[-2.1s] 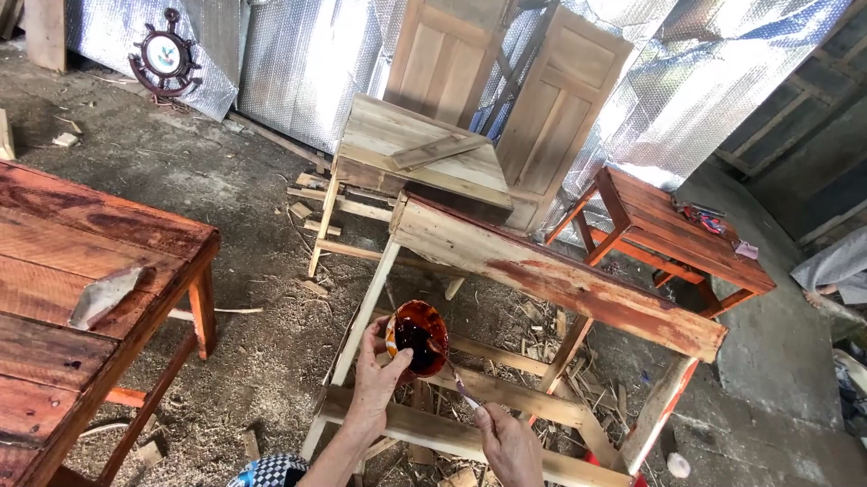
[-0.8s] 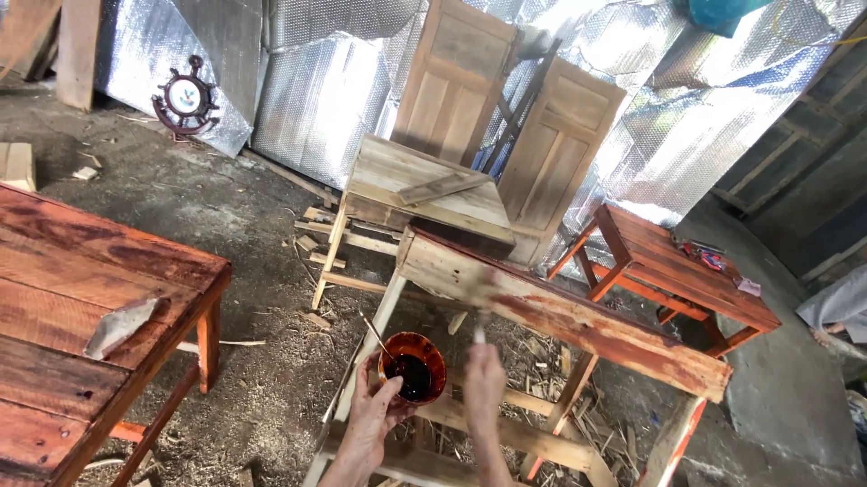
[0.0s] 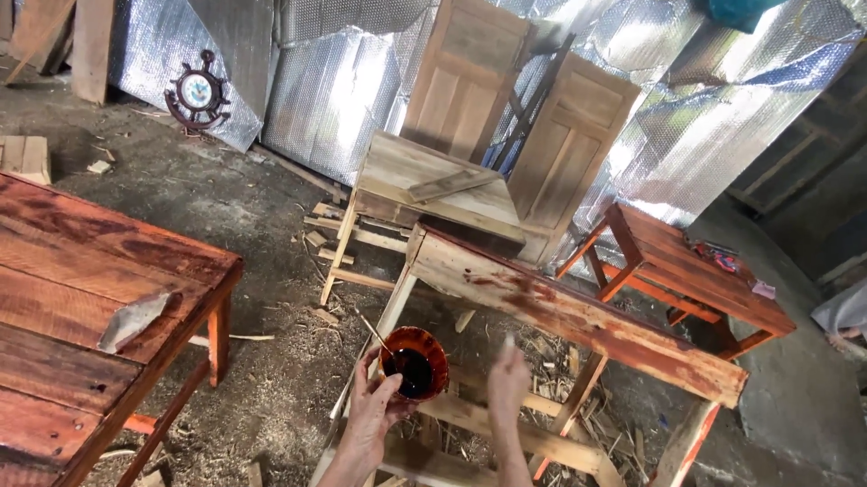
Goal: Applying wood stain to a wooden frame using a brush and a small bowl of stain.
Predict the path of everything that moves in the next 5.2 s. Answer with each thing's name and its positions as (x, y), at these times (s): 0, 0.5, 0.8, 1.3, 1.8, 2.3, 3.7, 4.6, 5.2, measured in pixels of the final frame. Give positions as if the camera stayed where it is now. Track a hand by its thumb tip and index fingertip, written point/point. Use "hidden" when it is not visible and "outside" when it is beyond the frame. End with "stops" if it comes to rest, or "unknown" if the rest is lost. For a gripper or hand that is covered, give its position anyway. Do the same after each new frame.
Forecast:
small orange bowl of stain with stirrer: (413, 363) (395, 359) (398, 363) (402, 364) (403, 361) (404, 362) stops
small paintbrush: (515, 325) (537, 340) (485, 339) (491, 335) (500, 342) (474, 329) (615, 349) (503, 293) (541, 287)
left hand: (403, 379)/(380, 348) (384, 376)/(360, 349) (388, 378)/(365, 350) (391, 380)/(369, 351) (391, 380)/(368, 351) (394, 380)/(369, 351) (397, 383)/(375, 357) stops
right hand: (511, 341)/(492, 361) (527, 363)/(511, 377) (485, 368)/(483, 376) (494, 364)/(483, 383) (496, 368)/(483, 378) (466, 359)/(464, 365) (631, 359)/(632, 373) (514, 303)/(529, 311) (553, 303)/(563, 310)

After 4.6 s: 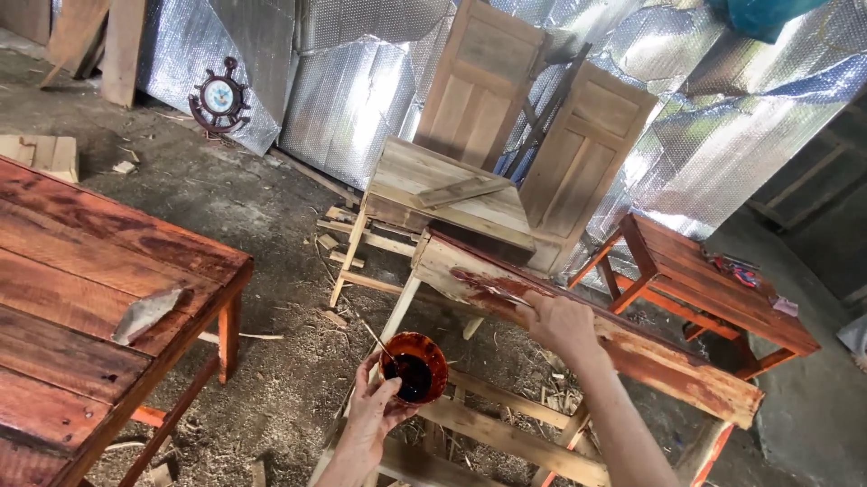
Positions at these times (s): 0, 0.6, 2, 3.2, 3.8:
small orange bowl of stain with stirrer: (413, 368) (413, 368) (437, 379) (453, 389) (464, 395)
small paintbrush: (509, 298) (549, 292) (563, 341) (593, 357) (632, 383)
left hand: (403, 384)/(382, 355) (401, 386)/(381, 354) (423, 391)/(406, 364) (438, 401)/(424, 373) (451, 405)/(435, 378)
right hand: (520, 307)/(535, 316) (560, 308)/(570, 317) (583, 367)/(584, 373) (602, 377)/(595, 391) (633, 398)/(626, 411)

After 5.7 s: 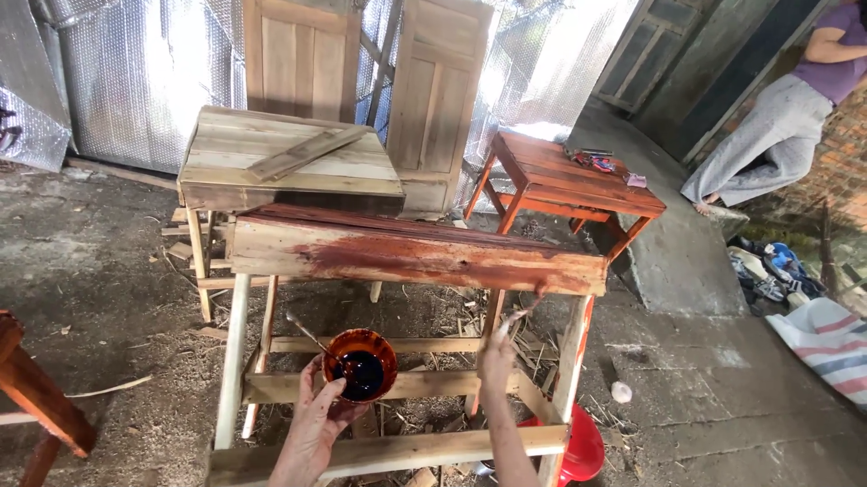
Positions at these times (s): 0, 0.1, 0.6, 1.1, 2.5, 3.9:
small orange bowl of stain with stirrer: (360, 365) (358, 366) (349, 363) (334, 366) (318, 366) (350, 372)
small paintbrush: (519, 314) (487, 318) (499, 310) (470, 309) (590, 297) (577, 286)
left hand: (343, 383)/(321, 359) (344, 381)/(322, 358) (336, 380)/(313, 355) (321, 385)/(302, 360) (303, 380)/(281, 361) (338, 388)/(317, 365)
right hand: (494, 334)/(480, 344) (475, 336)/(460, 353) (485, 331)/(475, 336) (474, 332)/(469, 350) (609, 307)/(606, 305) (599, 298)/(590, 285)

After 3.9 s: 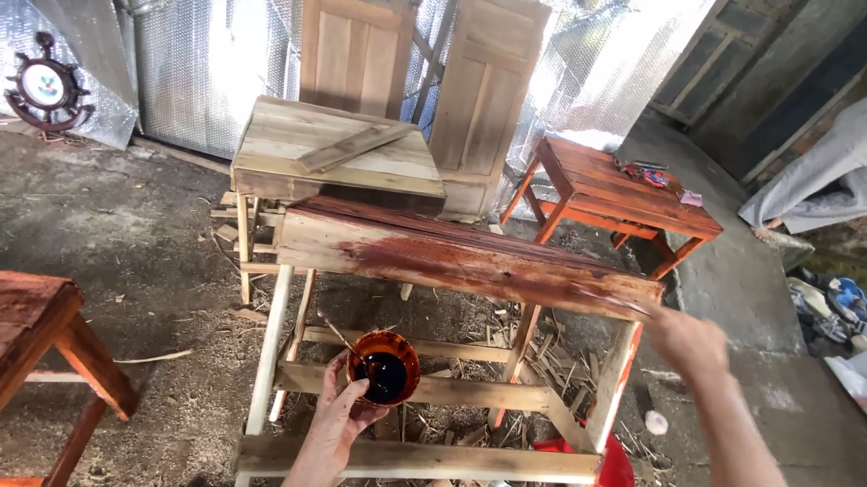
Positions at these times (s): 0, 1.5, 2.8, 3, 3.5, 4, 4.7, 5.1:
small orange bowl of stain with stirrer: (383, 368) (387, 365) (394, 369) (408, 371) (445, 367) (486, 382) (482, 382) (478, 380)
small paintbrush: (626, 304) (602, 286) (613, 340) (542, 328) (526, 332) (546, 427) (513, 434) (521, 445)
left hand: (370, 384)/(351, 357) (375, 382)/(355, 356) (382, 386)/(359, 359) (395, 386)/(368, 358) (436, 381)/(414, 353) (479, 395)/(456, 365) (480, 396)/(454, 360) (471, 392)/(447, 361)
right hand: (650, 320)/(640, 304) (618, 302)/(619, 302) (604, 381)/(603, 368) (543, 348)/(528, 369) (526, 362)/(518, 355) (558, 466)/(553, 469) (528, 464)/(533, 470) (537, 471)/(537, 486)

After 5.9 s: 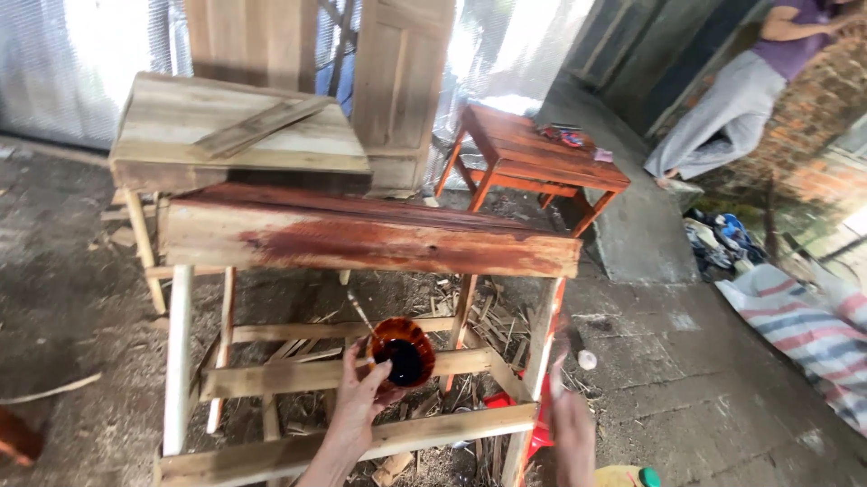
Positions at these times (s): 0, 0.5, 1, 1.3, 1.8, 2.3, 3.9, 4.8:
small orange bowl of stain with stirrer: (400, 353) (391, 349) (390, 352) (389, 354) (386, 357) (386, 355) stops
small paintbrush: (558, 363) (555, 295) (550, 290) (560, 287) (544, 286) (533, 275) (526, 291) (544, 294)
left hand: (392, 367)/(364, 340) (381, 360)/(356, 338) (378, 363)/(352, 341) (377, 366)/(350, 340) (376, 363)/(344, 342) (376, 369)/(351, 343) (369, 371)/(346, 343) (371, 367)/(343, 340)
right hand: (537, 360)/(521, 374) (555, 316)/(543, 320) (540, 311)/(534, 313) (541, 305)/(538, 319) (537, 301)/(534, 308) (541, 297)/(536, 311) (534, 302)/(523, 333) (521, 313)/(510, 313)

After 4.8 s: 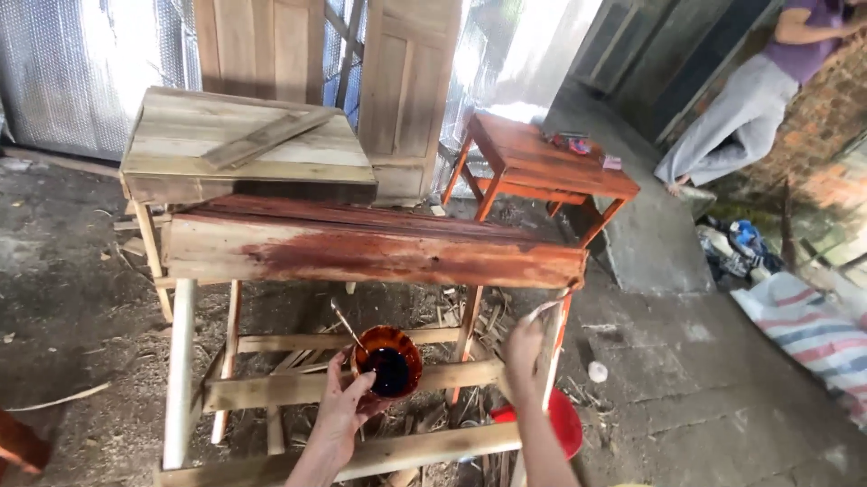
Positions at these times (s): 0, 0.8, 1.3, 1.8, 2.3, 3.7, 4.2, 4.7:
small paintbrush: (553, 302) (577, 270) (592, 317) (573, 334) (545, 331) (520, 302) (526, 303) (531, 296)
right hand: (529, 321)/(518, 320) (567, 288)/(559, 303) (582, 340)/(574, 358) (574, 356)/(568, 372) (537, 354)/(539, 360) (500, 323)/(488, 329) (513, 321)/(506, 331) (533, 309)/(524, 322)

